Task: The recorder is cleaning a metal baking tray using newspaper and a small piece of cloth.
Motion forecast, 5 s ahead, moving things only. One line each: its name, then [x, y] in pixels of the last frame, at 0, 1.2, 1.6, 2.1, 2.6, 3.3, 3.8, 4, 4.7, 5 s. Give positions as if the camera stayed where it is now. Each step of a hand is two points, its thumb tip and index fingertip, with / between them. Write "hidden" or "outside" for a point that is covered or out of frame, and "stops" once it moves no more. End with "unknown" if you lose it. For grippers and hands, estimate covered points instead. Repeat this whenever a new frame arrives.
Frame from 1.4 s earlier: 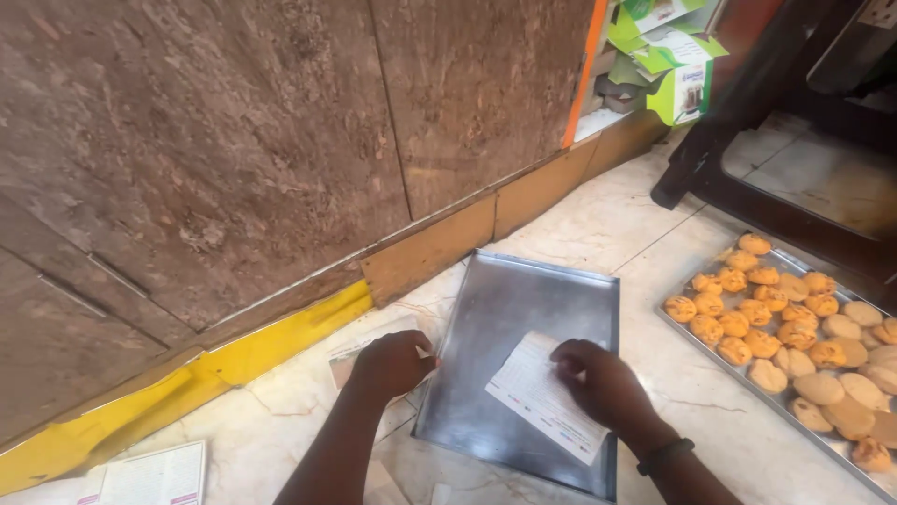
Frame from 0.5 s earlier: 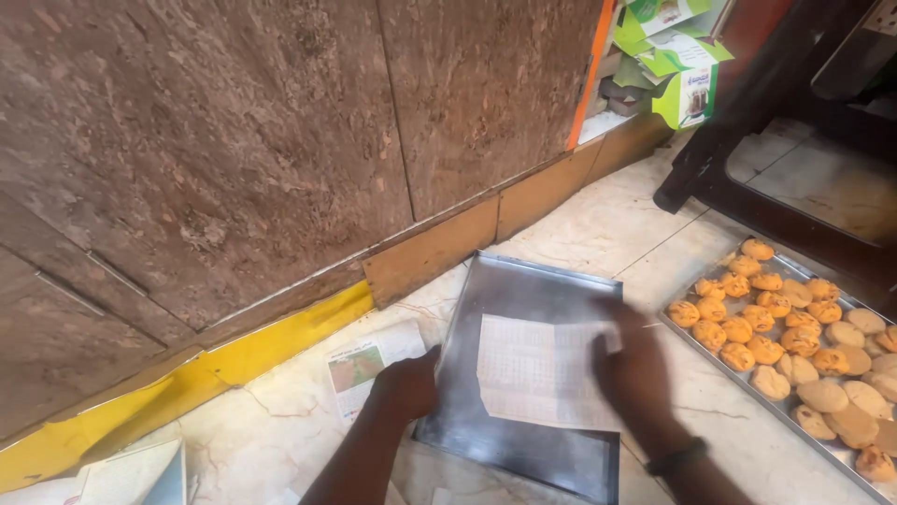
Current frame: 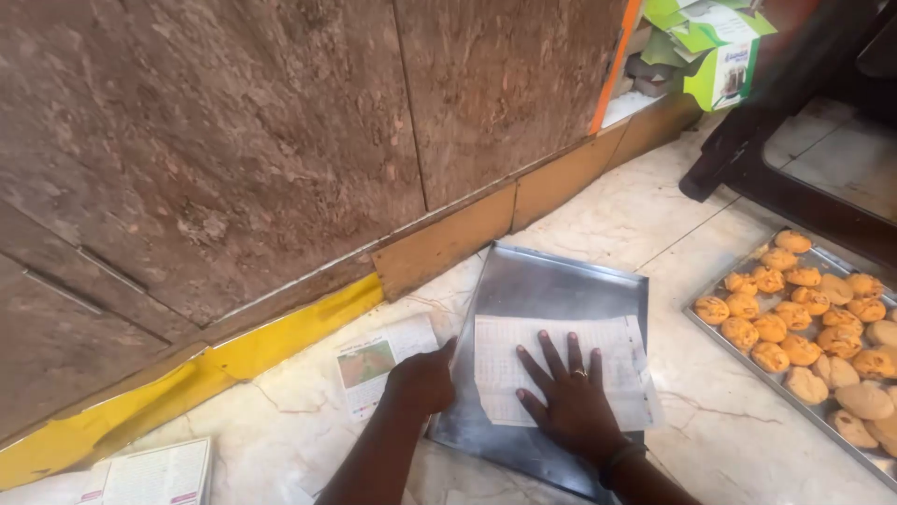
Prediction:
empty metal baking tray: [549, 365] [553, 362] [550, 365] [551, 368] [556, 362] [550, 365] [550, 375] [561, 381] [564, 365] [561, 352]
small newspaper piece: [561, 370] [543, 395] [535, 405] [521, 428] [529, 385] [534, 362] [519, 435] [535, 443] [544, 385] [545, 335]
left hand: [438, 387]/[450, 336] [430, 392]/[454, 339] [428, 388]/[453, 340] [434, 391]/[454, 343] [444, 388]/[460, 339] [430, 383]/[454, 341] [434, 388]/[456, 341] [442, 403]/[460, 352] [456, 400]/[468, 345] [448, 389]/[458, 340]
right hand: [521, 394]/[520, 345] [482, 439]/[453, 422] [480, 412]/[486, 369] [460, 467]/[436, 437] [482, 396]/[461, 375] [478, 372]/[467, 346] [458, 468]/[430, 435] [476, 477]/[453, 454] [496, 393]/[478, 362] [494, 340]/[486, 313]

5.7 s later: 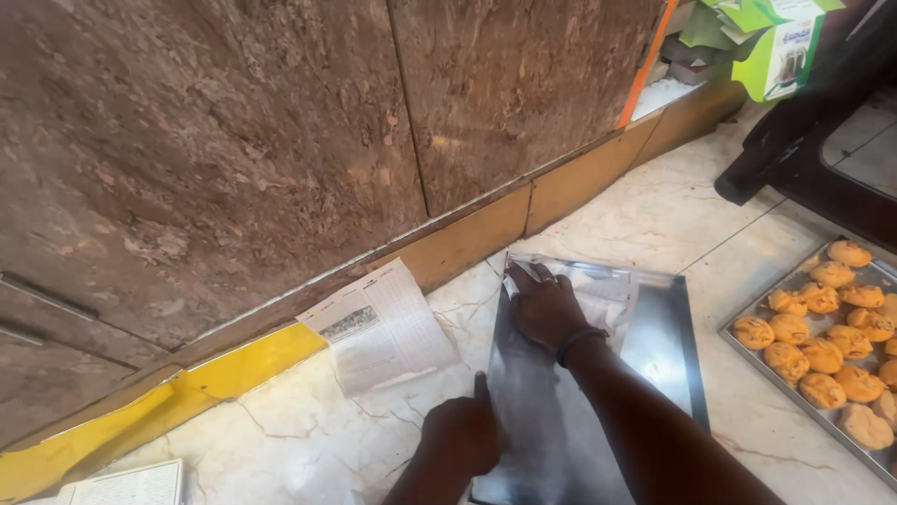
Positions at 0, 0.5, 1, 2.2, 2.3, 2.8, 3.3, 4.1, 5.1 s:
empty metal baking tray: [594, 386] [594, 384] [589, 380] [581, 392] [579, 394] [587, 397] stops
small newspaper piece: [572, 302] [567, 307] [590, 306] [681, 327] [685, 329] [713, 398] [727, 481] outside outside
left hand: [481, 440]/[474, 371] [506, 424]/[475, 353] [498, 421]/[470, 349] [484, 417]/[468, 351] [484, 416]/[469, 352] [482, 420]/[469, 358] [482, 423]/[468, 360] stops
right hand: [517, 299]/[512, 270] [503, 308]/[498, 269] [534, 296]/[526, 267] [628, 302]/[636, 285] [631, 307]/[633, 293] [645, 368]/[649, 351] [655, 432]/[666, 422] outside/[669, 501] [490, 503]/[486, 487]

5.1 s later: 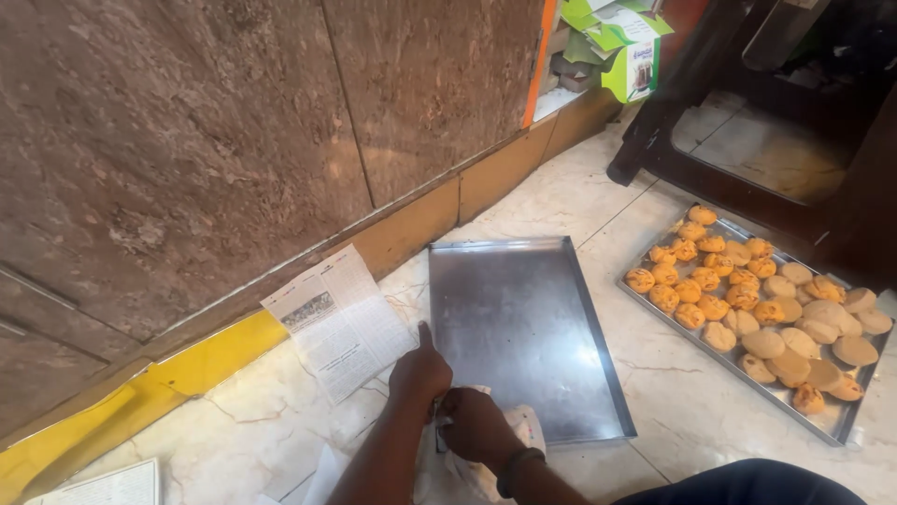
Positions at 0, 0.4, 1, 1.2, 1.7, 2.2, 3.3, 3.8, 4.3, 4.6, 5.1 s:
small newspaper piece: [499, 438] [488, 430] [549, 358] [555, 343] [510, 336] [485, 384] [481, 350] [477, 320] [475, 292] [477, 304] [477, 355]
left hand: [433, 363]/[416, 321] [437, 363]/[416, 321] [434, 365]/[417, 321] [434, 366]/[416, 321] [431, 364]/[414, 322] [431, 361]/[417, 322] [446, 379]/[422, 315] [448, 365]/[419, 313] [441, 349]/[418, 313] [436, 351]/[419, 312] [453, 366]/[422, 308]
right hand: [449, 426]/[445, 416] [460, 405]/[459, 405] [504, 335]/[508, 306] [487, 363]/[487, 314] [483, 369]/[470, 341] [467, 403]/[456, 361] [446, 377]/[443, 322] [439, 334]/[443, 292] [440, 300]/[444, 264] [439, 309]/[443, 273] [444, 364]/[443, 322]

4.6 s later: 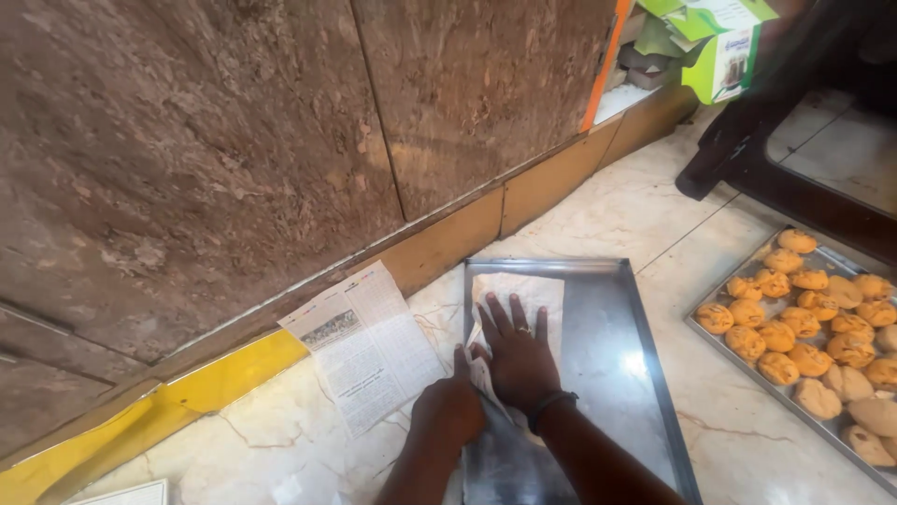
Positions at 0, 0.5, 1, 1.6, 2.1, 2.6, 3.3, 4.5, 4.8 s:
small newspaper piece: [520, 346] [518, 412] [520, 448] [520, 440] [517, 383] [517, 326] [517, 316] [515, 441] [518, 450]
left hand: [470, 396]/[452, 347] [489, 424]/[457, 348] [468, 413]/[451, 354] [472, 406]/[450, 357] [475, 400]/[458, 355] [473, 406]/[454, 344] [470, 414]/[453, 347] [464, 415]/[455, 355] [468, 422]/[452, 356]
right hand: [476, 349]/[482, 306] [478, 419]/[480, 368] [483, 488]/[484, 423] [470, 468]/[475, 405] [474, 389]/[473, 346] [479, 326]/[479, 290] [495, 303]/[479, 275] [486, 472]/[473, 417] [491, 495]/[469, 434]

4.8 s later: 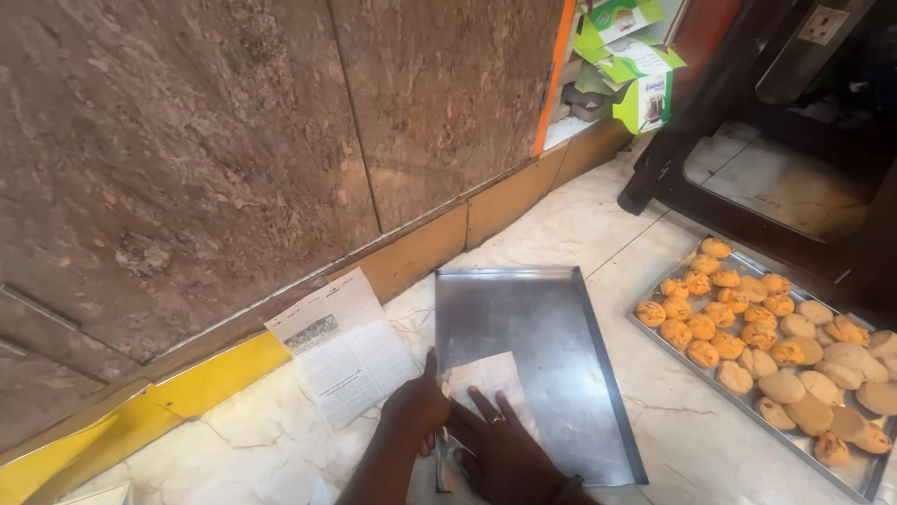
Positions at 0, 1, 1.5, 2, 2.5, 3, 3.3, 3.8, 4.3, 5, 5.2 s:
small newspaper piece: [485, 422] [491, 417] [501, 375] [502, 337] [501, 313] [505, 319] [523, 341] [526, 395] [522, 433] [510, 436] [512, 442]
right hand: [462, 463]/[442, 411] [451, 428]/[460, 371] [457, 376]/[473, 327] [465, 337]/[478, 295] [471, 303]/[480, 275] [501, 306]/[488, 292] [523, 329]/[504, 313] [527, 381]/[506, 361] [520, 423]/[498, 399] [508, 410]/[493, 398] [476, 436]/[487, 398]

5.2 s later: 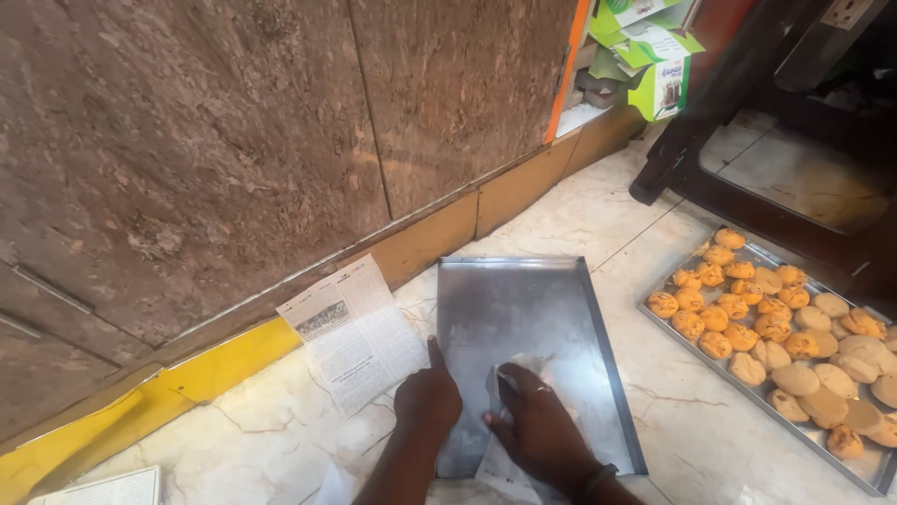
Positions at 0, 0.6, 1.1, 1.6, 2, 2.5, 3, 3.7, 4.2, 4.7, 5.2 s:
small newspaper piece: [523, 425] [526, 402] [519, 355] [517, 317] [519, 303] [523, 327] [536, 387] [563, 429] [575, 432] [567, 435] [558, 408]
right hand: [487, 419]/[498, 382] [483, 407]/[485, 361] [475, 358]/[482, 320] [477, 320]/[485, 284] [478, 304]/[487, 269] [481, 326]/[496, 285] [490, 393]/[506, 342] [538, 440]/[524, 399] [542, 438]/[535, 416] [516, 464]/[534, 414] [504, 433]/[531, 376]

